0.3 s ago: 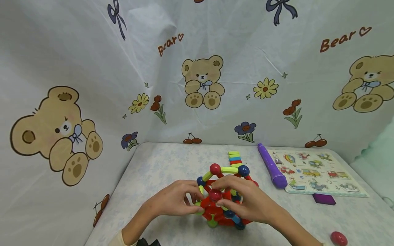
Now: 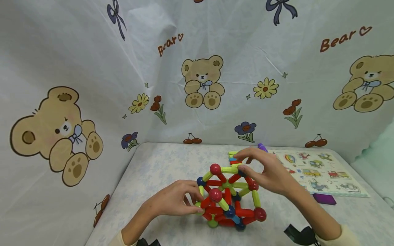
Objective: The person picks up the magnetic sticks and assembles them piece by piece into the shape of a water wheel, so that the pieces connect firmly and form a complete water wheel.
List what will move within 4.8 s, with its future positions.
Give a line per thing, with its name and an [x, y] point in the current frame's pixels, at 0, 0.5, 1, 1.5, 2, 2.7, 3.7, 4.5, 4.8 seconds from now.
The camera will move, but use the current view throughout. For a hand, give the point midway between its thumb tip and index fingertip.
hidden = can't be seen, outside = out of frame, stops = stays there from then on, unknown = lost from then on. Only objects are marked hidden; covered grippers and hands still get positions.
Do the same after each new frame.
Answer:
lime green magnetic stick: [236, 165] [236, 165] [236, 165] [247, 159] [261, 151] [239, 200] [237, 204] stops
right hand: [240, 164] [241, 159] [240, 169] [245, 173] [263, 154] [241, 204] [250, 165] [241, 164] [241, 166]

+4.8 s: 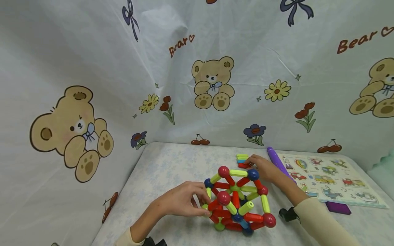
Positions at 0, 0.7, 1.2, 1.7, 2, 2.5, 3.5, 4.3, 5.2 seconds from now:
red magnetic ball: hidden hidden hidden hidden outside outside outside [304, 213] [258, 201]
red magnetic stick: [244, 165] [258, 158] [269, 168] [264, 207] [263, 212] stops
right hand: [250, 170] [260, 161] [272, 173] [265, 208] [264, 212] [283, 211] [346, 244] [304, 218] [258, 201]

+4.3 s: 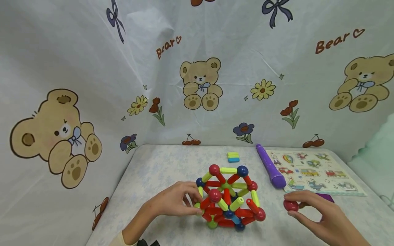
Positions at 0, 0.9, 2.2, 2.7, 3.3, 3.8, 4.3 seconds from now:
red magnetic ball: [291, 205] [247, 196] stops
light blue magnetic stick: [234, 160] [234, 160] [234, 160] [234, 162] [240, 156] [239, 160] [234, 190]
right hand: [291, 209] [248, 196] [238, 161] [237, 166] [244, 158] [242, 164] [236, 195]

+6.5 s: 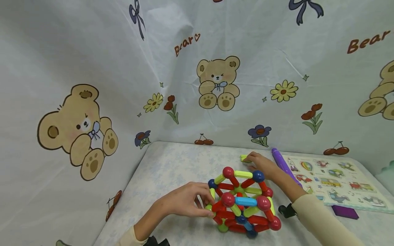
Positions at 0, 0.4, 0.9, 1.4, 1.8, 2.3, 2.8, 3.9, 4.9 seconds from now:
lime green magnetic stick: [246, 160] [247, 160] [250, 163] [263, 160] [261, 188] [263, 191] [262, 192] [263, 192] [266, 190]
left hand: [215, 213] [216, 213] [216, 213] [216, 213] [216, 213] [217, 213] [216, 213] [216, 212] [246, 157]
right hand: [248, 167] [248, 164] [252, 164] [266, 164] [264, 191] [265, 193] [267, 195] stops

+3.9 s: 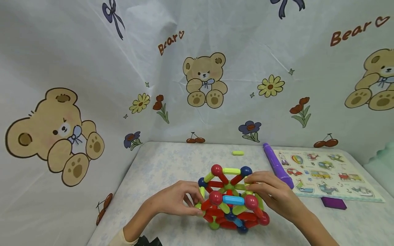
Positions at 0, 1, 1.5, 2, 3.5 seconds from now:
lime green magnetic stick: [238, 152] [238, 152] [238, 153] [216, 135] [217, 184]
left hand: [205, 211] [236, 154] [239, 155] [218, 137] [223, 189]

